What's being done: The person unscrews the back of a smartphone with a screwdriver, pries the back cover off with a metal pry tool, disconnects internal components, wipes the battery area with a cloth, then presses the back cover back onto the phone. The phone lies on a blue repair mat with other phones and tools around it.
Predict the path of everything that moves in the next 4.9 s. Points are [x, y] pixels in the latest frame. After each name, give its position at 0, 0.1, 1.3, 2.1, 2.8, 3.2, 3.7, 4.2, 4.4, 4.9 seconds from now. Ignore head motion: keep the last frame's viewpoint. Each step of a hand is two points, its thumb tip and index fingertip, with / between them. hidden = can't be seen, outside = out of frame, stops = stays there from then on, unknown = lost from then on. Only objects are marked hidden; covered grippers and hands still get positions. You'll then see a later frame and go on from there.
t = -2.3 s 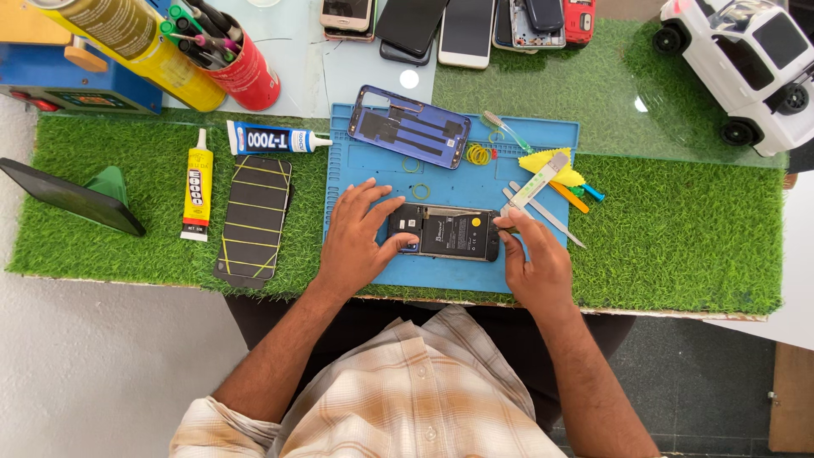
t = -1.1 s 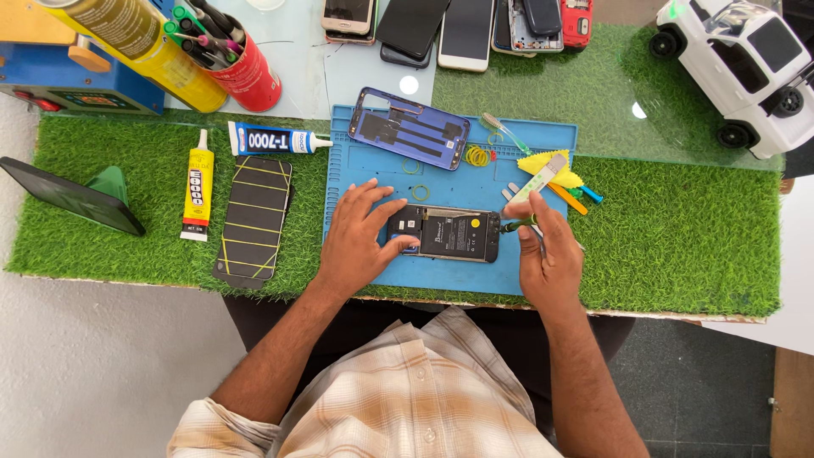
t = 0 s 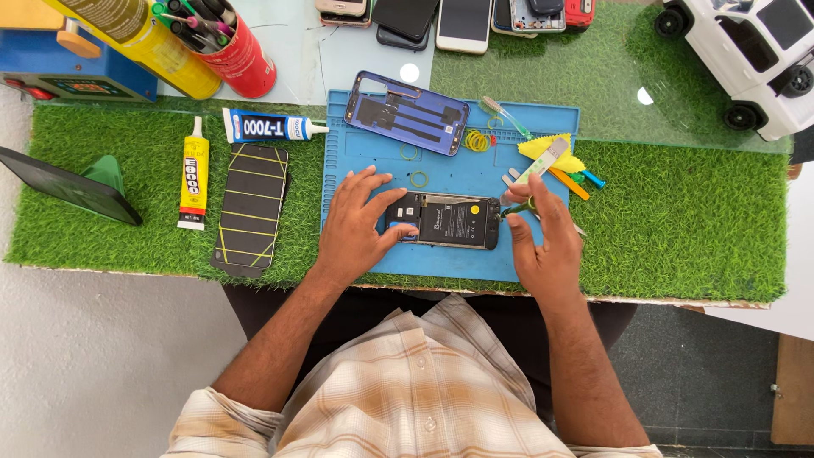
green precision screwdriver: [518, 207] [522, 212] [529, 212] [487, 209] [506, 204] [501, 207] [443, 280] [425, 296] [438, 290] [443, 285]
left hand: [415, 232]/[400, 193] [411, 225]/[400, 192] [376, 196]/[362, 159] [434, 248]/[429, 231] [399, 185]/[389, 180] [414, 261]/[396, 191] [414, 256]/[397, 188] stops
right hand: [513, 214]/[533, 178] [513, 213]/[533, 179] [522, 216]/[550, 182] [474, 221]/[526, 173] [492, 213]/[542, 182] [489, 211]/[541, 178] [438, 264]/[439, 222] [420, 280]/[430, 225] [431, 272]/[430, 225] [439, 265]/[432, 226]

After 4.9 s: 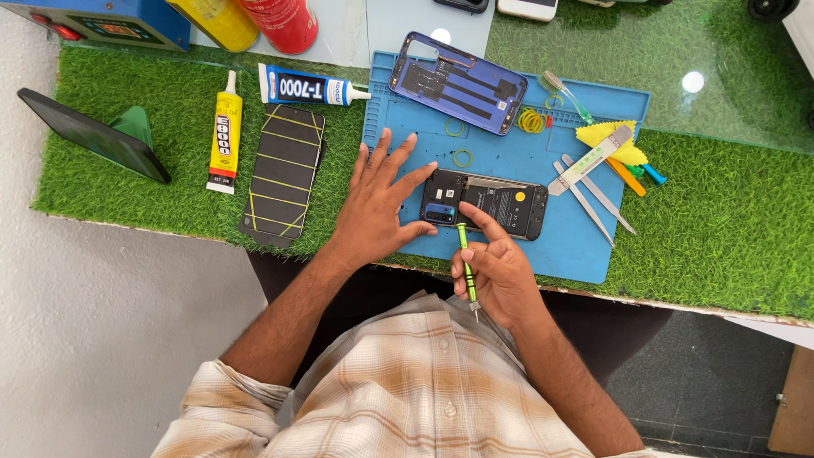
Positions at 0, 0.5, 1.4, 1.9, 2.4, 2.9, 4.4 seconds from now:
green precision screwdriver: [468, 270] [468, 272] [467, 268] [550, 249] [557, 237] stops
black cover plate with blue camera bezel: [441, 197] [441, 197] [438, 198] [391, 178] [391, 177] hidden [392, 171]
left hand: [436, 237]/[434, 167] [415, 208]/[435, 168] [425, 238]/[431, 169] [387, 220]/[379, 153] [400, 210]/[396, 164] [450, 189]/[444, 184] [447, 184]/[441, 172]
right hand: [468, 250]/[462, 207] [467, 254]/[461, 208] [466, 250]/[455, 206] [555, 234]/[562, 186] [561, 223]/[581, 179] [559, 221]/[576, 178] [558, 221]/[573, 178]

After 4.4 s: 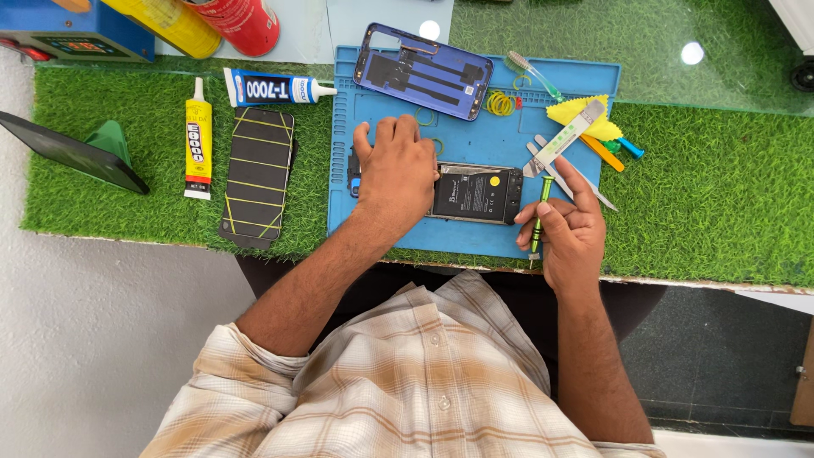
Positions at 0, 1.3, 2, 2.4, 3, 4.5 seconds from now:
left hand: [431, 175]/[424, 164] [438, 206]/[433, 184] [435, 196]/[430, 180] [437, 231]/[421, 186] [449, 232]/[440, 187] [411, 231]/[410, 163]

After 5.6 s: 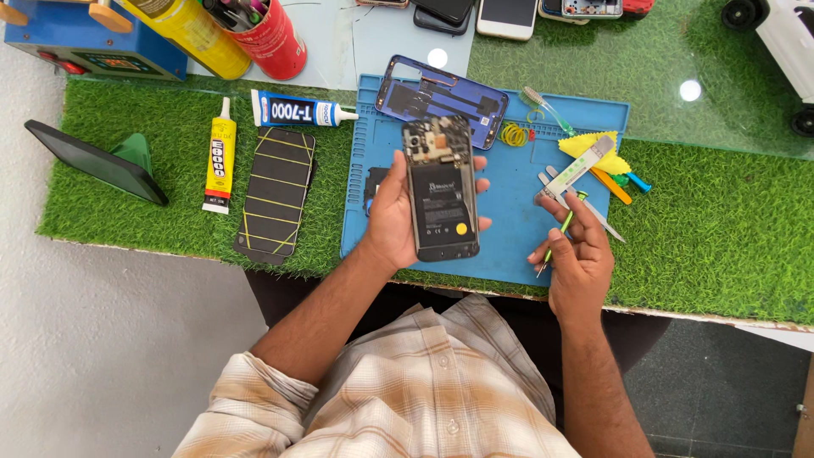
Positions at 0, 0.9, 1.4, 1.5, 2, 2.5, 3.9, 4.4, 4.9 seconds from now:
opened black smartphone with battery: [440, 188] [461, 227] [462, 228] [462, 228] [461, 227] [460, 227] [471, 251] [469, 228] [468, 224]
green precision screwdriver: [560, 234] [546, 196] [523, 181] [521, 179] [517, 162] [517, 167] [533, 203] [541, 186] [517, 209]
phone motherboard: [436, 141] [474, 191] [474, 191] [474, 190] [472, 189] [471, 188] [487, 211] [485, 188] [486, 184]
left hand: [393, 150]/[461, 144] [434, 185]/[489, 196] [438, 188]/[484, 205] [441, 188]/[486, 206] [444, 190]/[486, 213] [438, 184]/[487, 200] [452, 205]/[474, 210] [437, 196]/[485, 194] [427, 193]/[480, 189]
right hand: [552, 232]/[567, 194] [508, 204]/[517, 175] [487, 201]/[488, 182] [487, 200]/[488, 183] [489, 190]/[495, 187] [486, 189]/[493, 179] [490, 217]/[513, 179] [515, 198]/[527, 167] [485, 235]/[489, 207]

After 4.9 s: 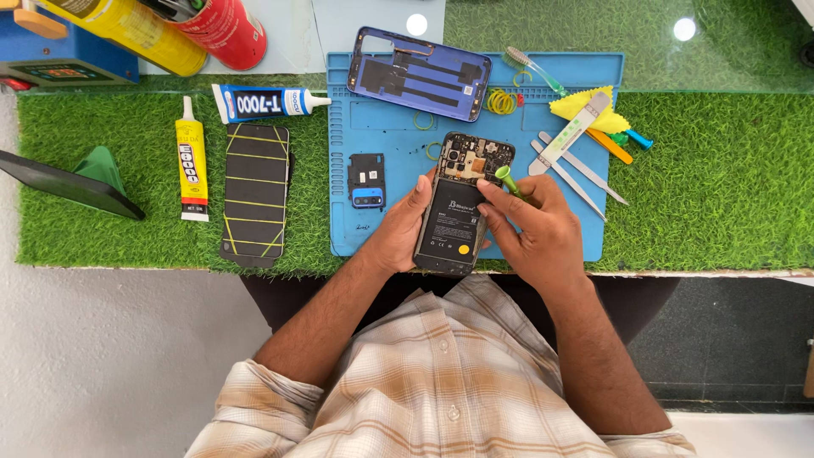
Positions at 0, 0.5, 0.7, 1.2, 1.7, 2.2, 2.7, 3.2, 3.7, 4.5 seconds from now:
green precision screwdriver: [511, 186] [519, 198] [526, 192] [529, 202] [513, 206] [560, 186] [551, 199] stops
metal tweezers: [584, 168] [584, 168] [584, 168] [584, 168] [584, 168] [584, 168] [589, 171] [701, 186] [607, 192] [619, 169]
right hand: [482, 212]/[482, 183] [487, 233]/[494, 193] [491, 227]/[502, 187] [487, 228]/[494, 195] [482, 233]/[486, 200] [571, 200]/[558, 189] [605, 187]/[614, 185] [706, 222]/[712, 193] [586, 205]/[581, 194] [562, 165]/[580, 155]

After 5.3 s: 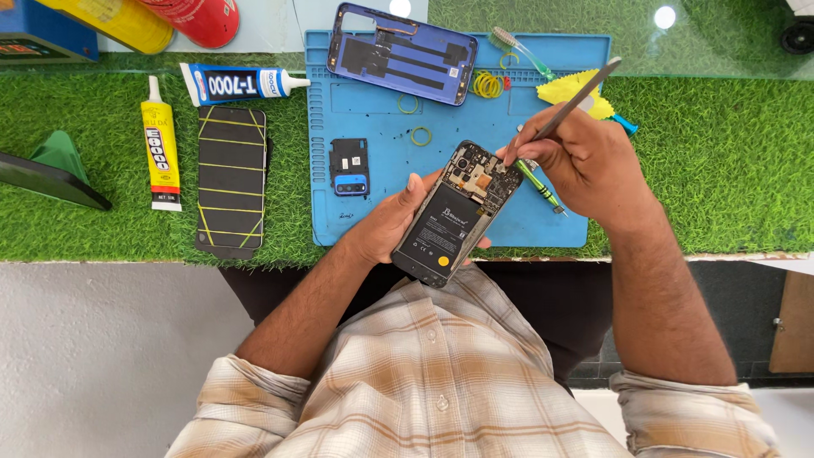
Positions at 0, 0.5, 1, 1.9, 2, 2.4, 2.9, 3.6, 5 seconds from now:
opened black smartphone with battery: [457, 214] [458, 219] [462, 223] [455, 201] [447, 196] [449, 193] [444, 188] [439, 173] [429, 142]
metal tweezers: [565, 112] [536, 137] [503, 120] [551, 138] [555, 148] [570, 148] [532, 145] [482, 218] [562, 216]
phone motherboard: [483, 176] [488, 183] [495, 191] [486, 165] [498, 158] [531, 136] [508, 145] stops
left hand: [409, 175]/[477, 169] [416, 178]/[483, 179] [426, 184]/[486, 180] [418, 175]/[464, 153] [417, 173]/[461, 149] [411, 175]/[456, 149] [395, 165]/[450, 144] [396, 150]/[449, 141] [378, 150]/[456, 145]
right hand: [520, 145]/[525, 143] [518, 168]/[515, 162] [502, 163]/[507, 160] [511, 176]/[519, 151] [521, 175]/[528, 153] [528, 163]/[545, 159] [511, 166]/[521, 161] [477, 240]/[478, 221] [498, 213]/[518, 204]

